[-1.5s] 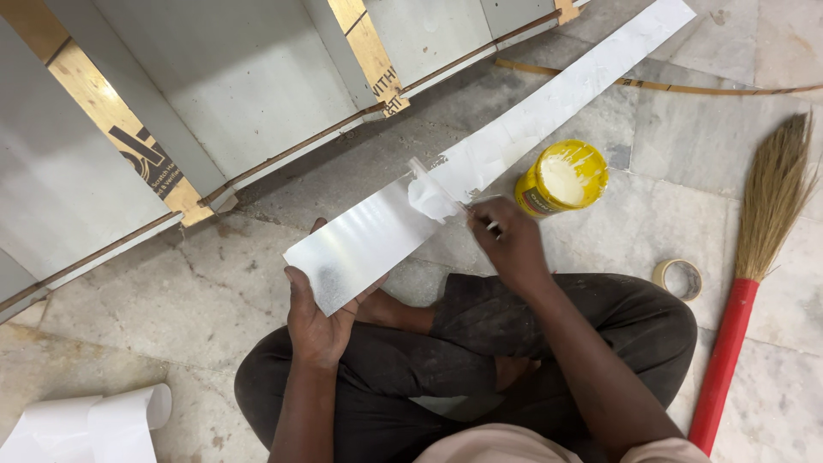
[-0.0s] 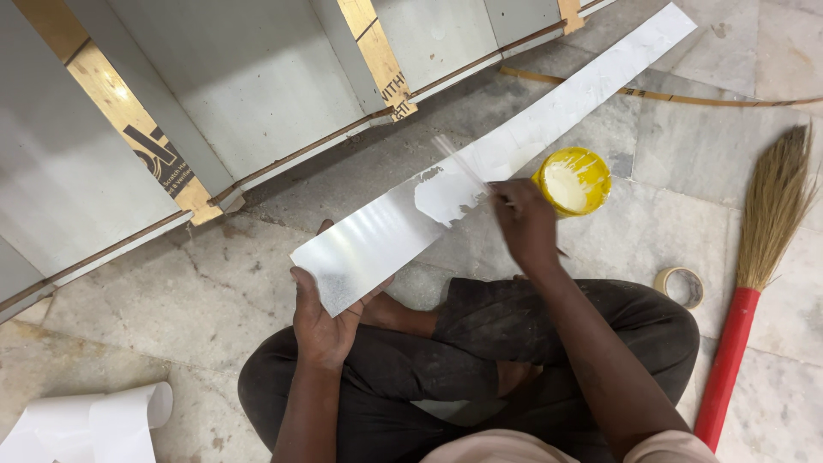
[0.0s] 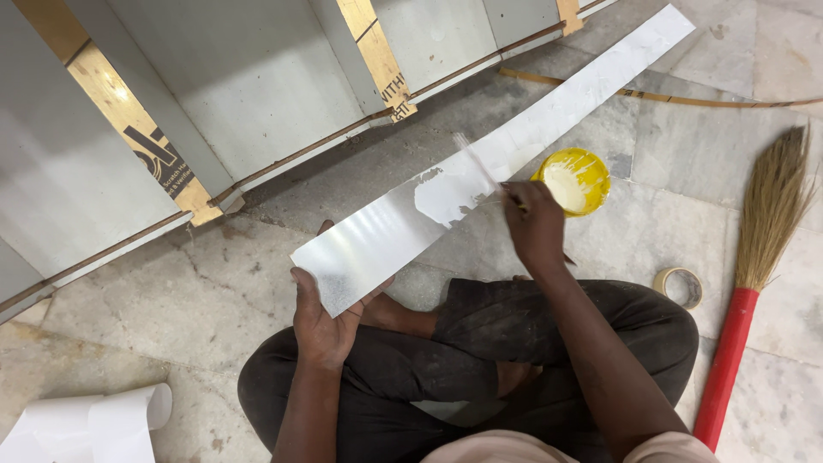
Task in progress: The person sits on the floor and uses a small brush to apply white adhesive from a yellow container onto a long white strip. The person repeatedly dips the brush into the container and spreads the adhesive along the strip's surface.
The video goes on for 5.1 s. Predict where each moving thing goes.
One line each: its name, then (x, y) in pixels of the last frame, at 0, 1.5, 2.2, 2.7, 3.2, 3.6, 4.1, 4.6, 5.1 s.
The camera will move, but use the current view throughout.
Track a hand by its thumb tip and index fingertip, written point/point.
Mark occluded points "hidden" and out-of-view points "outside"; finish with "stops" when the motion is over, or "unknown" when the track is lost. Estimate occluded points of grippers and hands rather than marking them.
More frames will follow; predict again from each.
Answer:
thin flat adhesive spreader stick: (512, 198) (501, 225) (472, 224) (520, 213) (657, 175) (613, 174) (636, 219) (659, 214) (664, 204)
right hand: (503, 199)/(504, 189) (498, 225)/(499, 215) (475, 229)/(465, 215) (518, 218)/(522, 202) (626, 181)/(627, 186) (585, 186)/(585, 187) (637, 215)/(631, 217) (640, 213)/(653, 202) (644, 206)/(664, 196)

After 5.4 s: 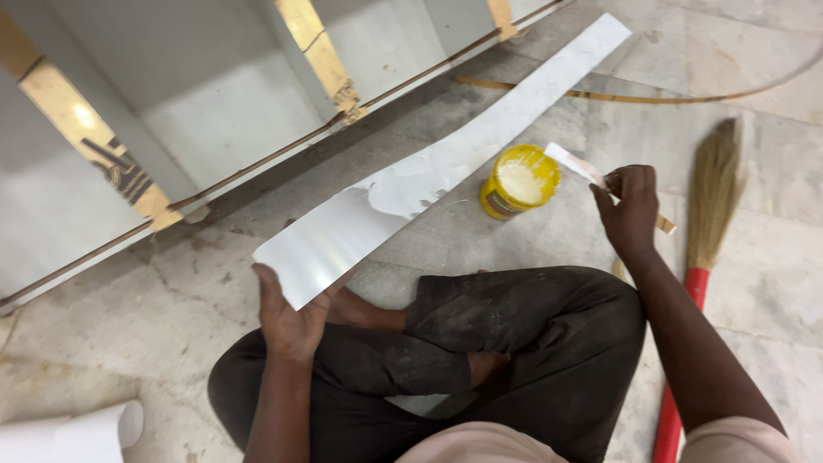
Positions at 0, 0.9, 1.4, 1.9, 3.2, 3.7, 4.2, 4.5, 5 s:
long white laminate strip: (453, 157) (437, 165) (442, 164) (444, 162) (449, 162) (447, 161) (446, 164) stops
thin flat adhesive spreader stick: (610, 188) (454, 253) (466, 253) (448, 263) (470, 227) (500, 261) (463, 250) (428, 282) (427, 289)
left hand: (251, 266)/(297, 227) (253, 270)/(310, 238) (256, 269)/(310, 236) (258, 268)/(304, 237) (258, 268)/(301, 237) (258, 269)/(301, 236) (260, 272)/(308, 238) (256, 273)/(304, 239) (260, 273)/(314, 239)
right hand: (592, 187)/(612, 179) (446, 249)/(456, 254) (448, 247)/(457, 237) (433, 242)/(436, 236) (461, 215)/(464, 205) (491, 251)/(487, 245) (450, 246)/(450, 236) (422, 288)/(418, 268) (418, 299)/(417, 282)

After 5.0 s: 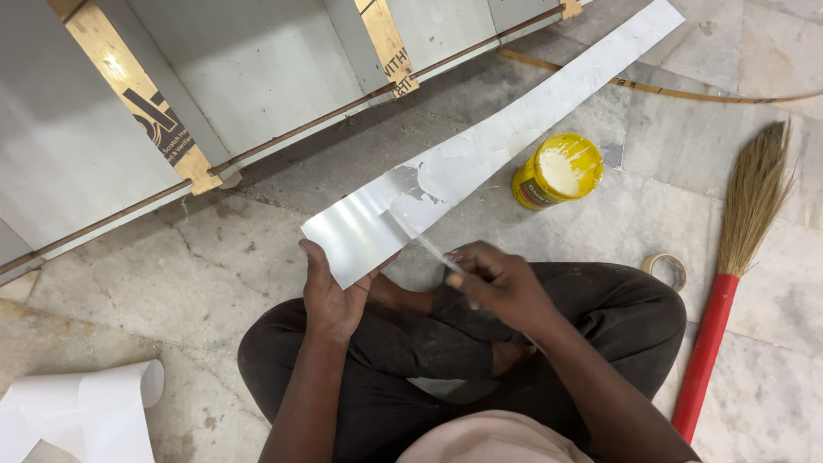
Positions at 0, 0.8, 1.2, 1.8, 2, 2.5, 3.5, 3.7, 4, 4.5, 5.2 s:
long white laminate strip: (491, 144) (495, 143) (487, 146) (488, 145) (490, 130) (481, 144) (484, 153) (492, 150) (510, 144) (507, 139) (516, 140)
thin flat adhesive spreader stick: (463, 273) (455, 238) (482, 253) (453, 230) (480, 165) (521, 142) (546, 209) (635, 178) (615, 160) (621, 185) (639, 203)
left hand: (301, 242)/(351, 212) (307, 248)/(347, 224) (309, 247)/(353, 221) (315, 247)/(358, 224) (315, 249)/(361, 223) (319, 249)/(366, 223) (304, 248)/(344, 220) (300, 249)/(336, 216) (309, 246)/(347, 216) (304, 244)/(344, 218) (310, 232)/(340, 205)
right hand: (454, 282)/(452, 264) (440, 240)/(438, 218) (475, 242)/(469, 245) (439, 211)/(435, 218) (473, 155)/(473, 153) (500, 152)/(491, 141) (555, 226)/(556, 213) (638, 183)/(644, 181) (593, 167)/(597, 168) (612, 183)/(619, 183) (627, 209)/(643, 198)

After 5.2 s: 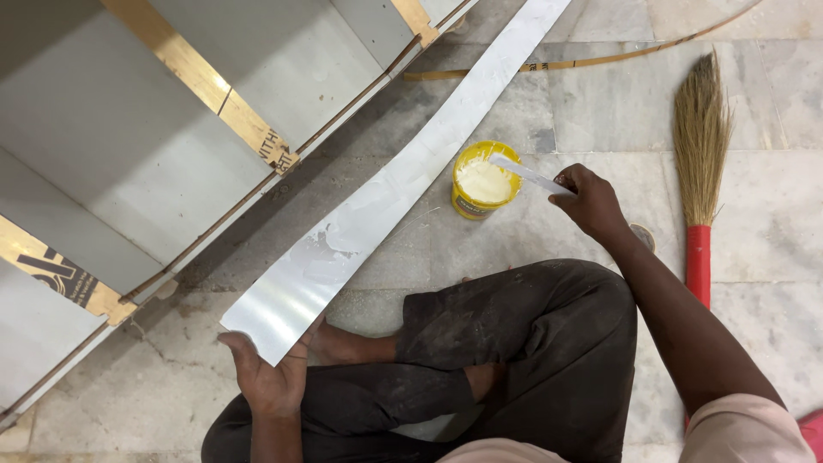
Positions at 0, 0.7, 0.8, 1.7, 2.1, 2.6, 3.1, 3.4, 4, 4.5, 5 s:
long white laminate strip: (406, 177) (413, 173) (412, 174) (393, 179) (366, 197) (359, 200) (358, 205) (361, 205) (353, 209) stops
thin flat adhesive spreader stick: (561, 190) (570, 178) (569, 182) (503, 186) (358, 311) (402, 297) (410, 300) (402, 294) (385, 300) (357, 305) (372, 285)
left hand: (219, 337)/(253, 294) (221, 337)/(259, 296) (222, 339)/(257, 296) (222, 339)/(265, 292) (230, 336)/(279, 290) (230, 336)/(282, 292) (226, 339)/(279, 292) (231, 341)/(285, 292) (231, 342)/(284, 291) (234, 345)/(285, 291) (228, 349)/(281, 291)
right hand: (552, 200)/(563, 185) (559, 180)/(576, 171) (563, 182)/(573, 179) (499, 197)/(509, 184) (358, 320)/(348, 302) (405, 305)/(396, 292) (415, 302)/(411, 295) (403, 291)/(400, 277) (388, 309)/(380, 286) (360, 321)/(350, 298) (376, 297)/(362, 274)

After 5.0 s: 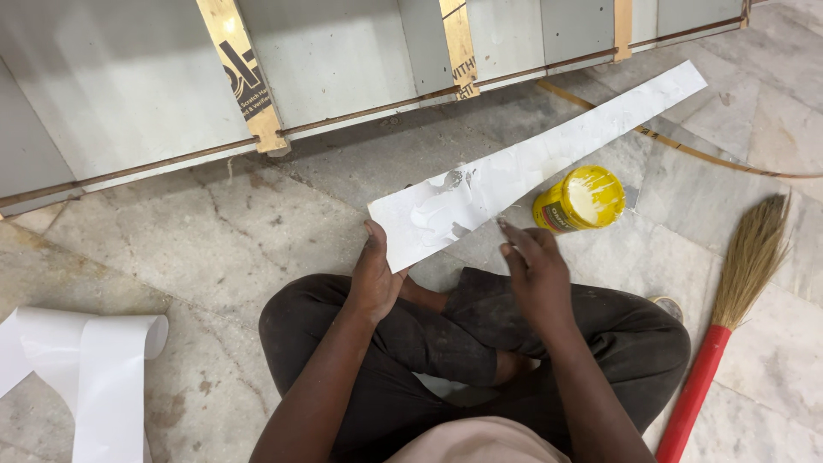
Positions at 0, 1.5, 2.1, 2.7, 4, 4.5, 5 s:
thin flat adhesive spreader stick: (505, 238) (513, 240) (532, 221) (487, 247) (452, 261) (462, 231) (468, 246)
right hand: (503, 249)/(502, 225) (513, 249)/(507, 223) (531, 232)/(530, 212) (491, 259)/(482, 231) (459, 278)/(449, 247) (454, 246)/(437, 216) (472, 267)/(464, 236)

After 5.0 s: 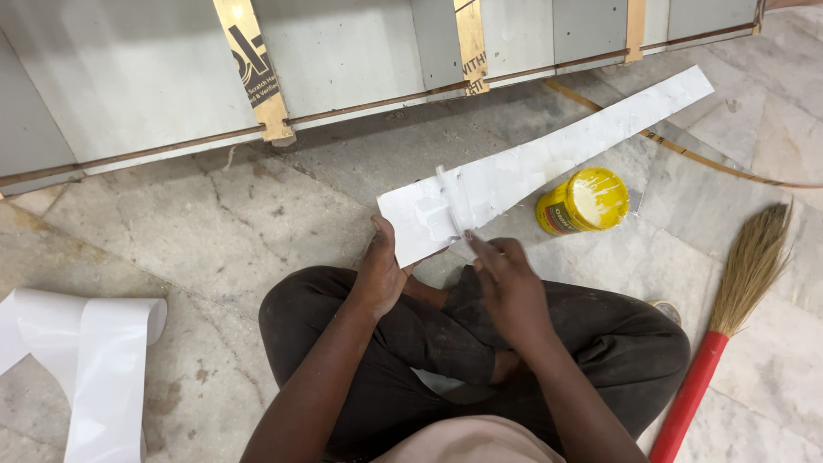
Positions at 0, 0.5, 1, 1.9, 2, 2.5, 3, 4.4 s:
thin flat adhesive spreader stick: (473, 244) (487, 236) (486, 240) (437, 229) (452, 217) (471, 250) (465, 230) (565, 228)
right hand: (476, 266)/(470, 235) (490, 251)/(484, 221) (491, 252)/(485, 224) (446, 247)/(428, 214) (459, 238)/(445, 207) (472, 264)/(452, 233) (477, 242)/(473, 211) (561, 239)/(569, 219)

